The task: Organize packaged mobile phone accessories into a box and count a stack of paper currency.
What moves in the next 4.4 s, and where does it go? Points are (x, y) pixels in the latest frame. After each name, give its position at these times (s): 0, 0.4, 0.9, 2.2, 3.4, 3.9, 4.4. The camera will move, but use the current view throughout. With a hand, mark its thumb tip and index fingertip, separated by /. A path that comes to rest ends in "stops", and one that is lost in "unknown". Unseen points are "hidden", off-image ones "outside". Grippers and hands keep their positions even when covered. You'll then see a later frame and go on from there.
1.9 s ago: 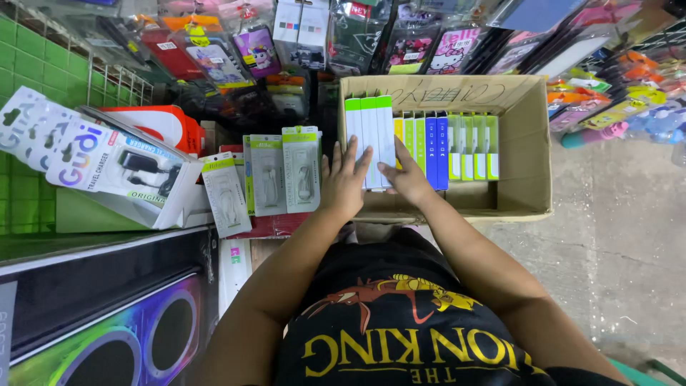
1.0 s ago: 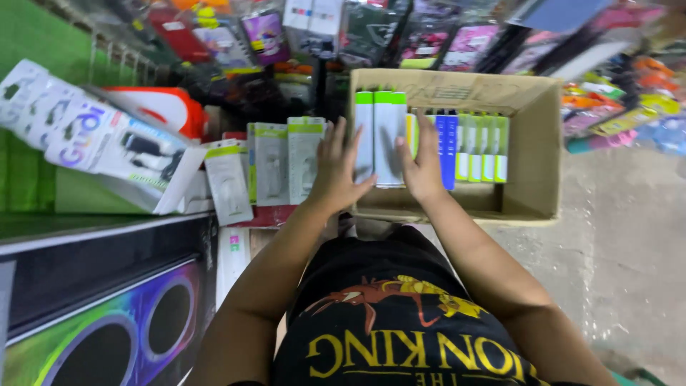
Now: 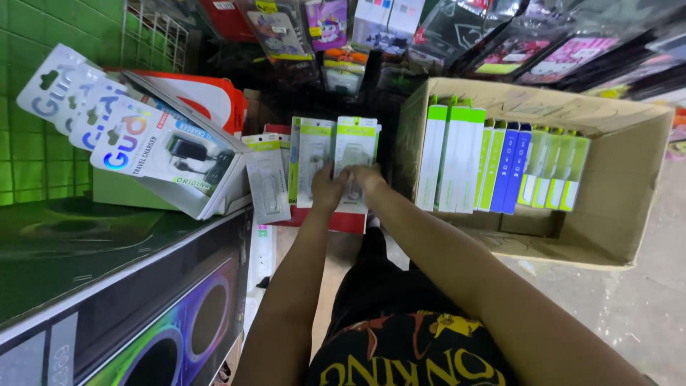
white cable pack with lime header: (355, 157) (354, 156) (358, 162) (334, 175) (470, 183) (474, 184) (471, 172)
white cable pack with green label: hidden hidden hidden hidden (383, 192) (368, 184) (350, 195)
stack of green and blue cable packs: hidden hidden hidden hidden (413, 184) (400, 175) (371, 169)
left hand: (348, 168)/(340, 163) (352, 165)/(343, 159) (353, 166)/(346, 167) (315, 185)/(329, 172) (379, 193)/(396, 184) (363, 186)/(381, 174) (331, 190)/(354, 178)
right hand: (348, 166)/(350, 173) (351, 175)/(349, 175) (353, 176)/(352, 176) (354, 206)/(376, 172) (467, 211)/(484, 173) (468, 196)/(505, 170) (372, 236)/(386, 185)

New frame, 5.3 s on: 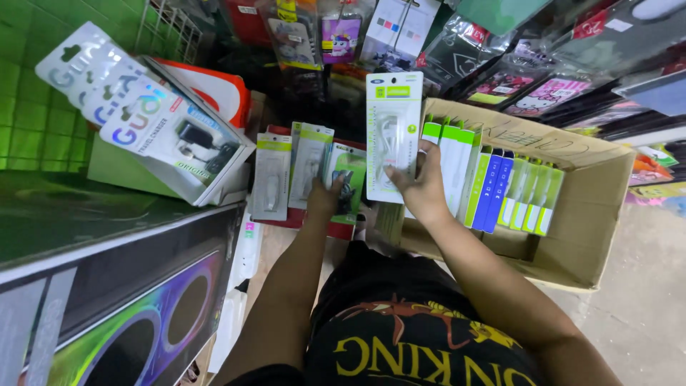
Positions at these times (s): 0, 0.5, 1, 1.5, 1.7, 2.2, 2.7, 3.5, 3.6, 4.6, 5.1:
white cable pack with green label: (392, 137) (369, 153) (353, 172) (357, 174) (357, 175) (350, 166) (345, 164) (498, 135) (537, 153) (478, 196) (493, 196)
stack of green and blue cable packs: (345, 180) (340, 167) (335, 179) stops
white cable pack with yellow-green header: (271, 177) (271, 177) (281, 157) (279, 160) (284, 164) (280, 154) (279, 181) (320, 164) (339, 161) (452, 193) (526, 220)
white cable pack with yellow-green header: hidden hidden hidden hidden hidden hidden hidden (351, 188) (368, 186) (480, 211) (550, 235)
left hand: (343, 177)/(320, 176) (343, 178)/(325, 182) (290, 182)/(254, 165) (285, 190)/(256, 170) (290, 192)/(261, 176) (287, 183)/(253, 163) (292, 211)/(255, 187) (340, 205)/(329, 170) (352, 200)/(344, 164) (461, 232)/(463, 197) (542, 260)/(530, 221)
right hand: (389, 172)/(412, 145) (369, 182)/(387, 149) (351, 185)/(354, 174) (350, 187)/(358, 177) (351, 190)/(368, 179) (344, 183)/(357, 171) (340, 178)/(349, 168) (473, 175)/(504, 152) (514, 185)/(549, 168) (477, 216)/(492, 194) (555, 243)/(525, 235)

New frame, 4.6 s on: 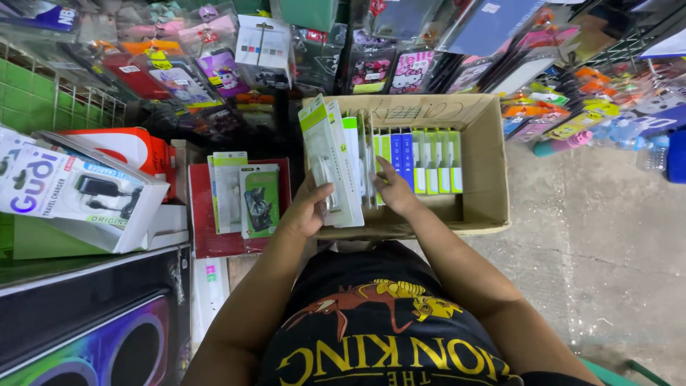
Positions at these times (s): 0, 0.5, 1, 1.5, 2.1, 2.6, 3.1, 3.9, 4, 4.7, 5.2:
white cable pack with green label: (370, 161) (377, 157) (385, 153) stops
white cable pack with yellow-green header: (324, 161) (424, 157) (353, 172) (341, 177) (462, 143) (413, 150) (408, 149) (399, 159) stops
white cable pack with yellow-green header: (347, 166) (417, 167) (403, 163) (384, 155) (392, 152) stops
left hand: (331, 187)/(334, 160) (403, 187)/(398, 162) (345, 197)/(329, 166) (330, 199)/(331, 178) (438, 188)/(415, 153) (389, 200)/(394, 193) (385, 202)/(389, 195) (389, 203)/(394, 177) (382, 198)/(381, 163) (221, 213)/(199, 212) (226, 205)/(203, 204)
right hand: (371, 177)/(381, 155) (424, 172)/(403, 176) (405, 165)/(403, 159) (380, 164)/(388, 147) (444, 164)/(428, 140) (399, 173)/(404, 155) (395, 177)/(395, 156) (399, 171)/(404, 152) (398, 160)/(405, 139) (248, 213)/(244, 184) (244, 215)/(253, 194)

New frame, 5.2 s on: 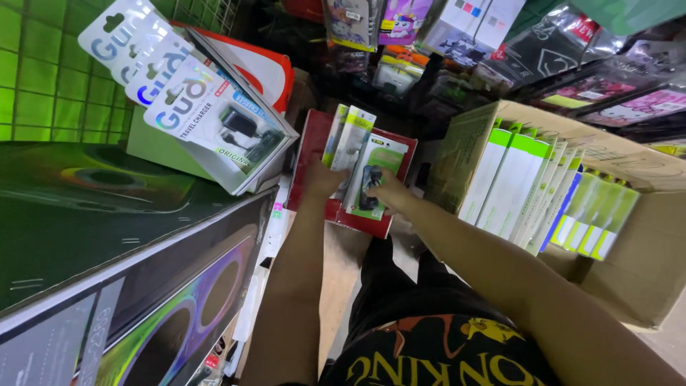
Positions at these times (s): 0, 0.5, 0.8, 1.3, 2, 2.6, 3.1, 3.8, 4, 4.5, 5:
Alibaba white cable pack: (350, 148) (368, 145) (447, 168) (564, 232) (507, 213) (528, 217) (606, 227) (573, 202) (574, 203) (575, 207) (571, 199)
white and blue cable pack: (334, 134) (412, 163) (471, 184) (597, 230) (546, 205) (542, 206) (547, 198) (553, 186) stops
left hand: (350, 173)/(324, 161) (381, 172)/(360, 153) (469, 209)/(456, 176) (582, 269)/(568, 238) (522, 253)/(506, 209) (538, 255)/(523, 210) (605, 256)/(595, 213) (540, 261)/(571, 238) (544, 261)/(571, 239) (543, 259)/(569, 235) (547, 278)/(592, 242)
right hand: (365, 192)/(376, 169) (395, 164)/(381, 157) (474, 204)/(468, 194) (603, 281)/(599, 265) (553, 237)/(566, 223) (553, 236)/(560, 216) (610, 274)/(615, 243) (545, 255)/(572, 223) (548, 256)/(574, 222) (552, 258)/(578, 223) (545, 253)/(590, 222)

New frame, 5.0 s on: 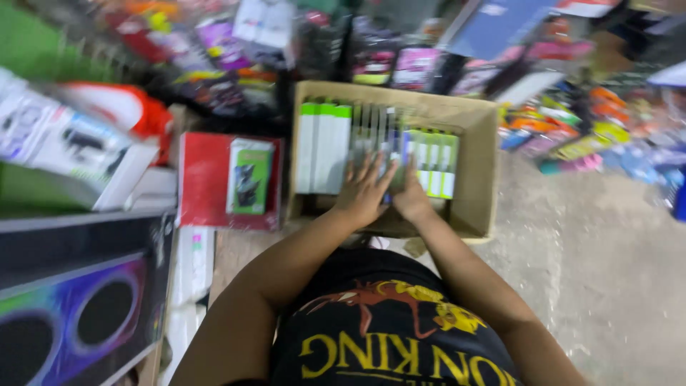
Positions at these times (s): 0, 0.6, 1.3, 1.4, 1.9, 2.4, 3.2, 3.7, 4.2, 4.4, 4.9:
white Gudi charger display box: (109, 177) (109, 177) (109, 177) (118, 174) (136, 164) (227, 199) (193, 208) (171, 209) (164, 197) (166, 197) (166, 182)
Gudi travel charger pack: (64, 145) (64, 145) (64, 145) (64, 145) (115, 150) (237, 185) (204, 197) (190, 200) (158, 197) (158, 195) (139, 193)
Gudi travel charger pack: hidden hidden outside outside (30, 105) (213, 136) (179, 153) (121, 154) (126, 157) (128, 156) (109, 149)
Gudi travel charger pack: hidden hidden outside outside (8, 87) (210, 117) (181, 131) (123, 131) hidden hidden hidden
left hand: (384, 205)/(394, 160) (204, 157)/(159, 133) (125, 161)/(140, 159) (114, 171)/(140, 165) (131, 183)/(135, 171) (219, 224)/(219, 211) (184, 238)/(167, 220) (157, 236)/(142, 221) (158, 226)/(143, 214) (160, 227)/(145, 217) (138, 220)/(115, 241)
right hand: (392, 189)/(415, 152) (225, 157)/(231, 112) (133, 146)/(139, 122) (115, 149)/(130, 123) (149, 166)/(151, 143) (227, 210)/(228, 200) (214, 187)/(231, 157) (154, 169)/(159, 136) (159, 181)/(154, 173) (160, 181)/(159, 171) (144, 169)/(143, 162)

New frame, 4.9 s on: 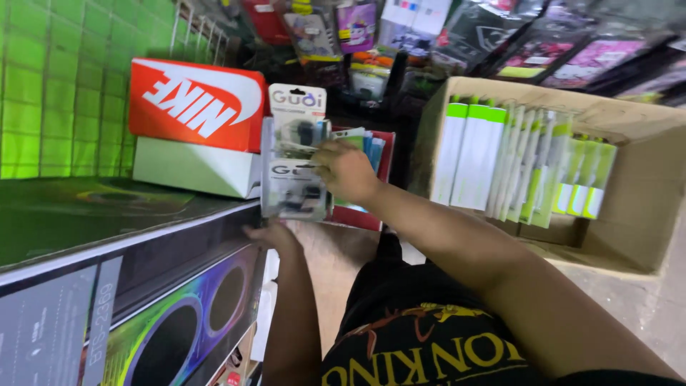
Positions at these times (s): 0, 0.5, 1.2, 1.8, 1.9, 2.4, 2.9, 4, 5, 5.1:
Gudi travel charger pack: (297, 190) (468, 219) (597, 187) (514, 167) (513, 166) (538, 182) (604, 180) (525, 190) outside outside
Gudi travel charger pack: (300, 152) (471, 125) (592, 190) (519, 164) (516, 165) (535, 177) (592, 182) (594, 174) (628, 166) (631, 166)
Gudi travel charger pack: hidden hidden (599, 189) (609, 186) (585, 180) (562, 170) (559, 166) (559, 166) hidden hidden
left hand: (270, 206)/(245, 222) (421, 223)/(420, 148) (530, 157)/(553, 158) (476, 154)/(491, 148) (476, 154)/(491, 149) (497, 169)/(506, 160) (538, 162)/(559, 165) (486, 169)/(510, 156) outside (650, 180)/(632, 132)
right hand: (318, 171)/(318, 164) (477, 182)/(478, 161) (618, 209)/(596, 194) (619, 210)/(628, 201) (597, 205)/(608, 190) (580, 191)/(598, 167) (640, 191)/(635, 167) (608, 184)/(617, 166) outside (673, 221)/outside

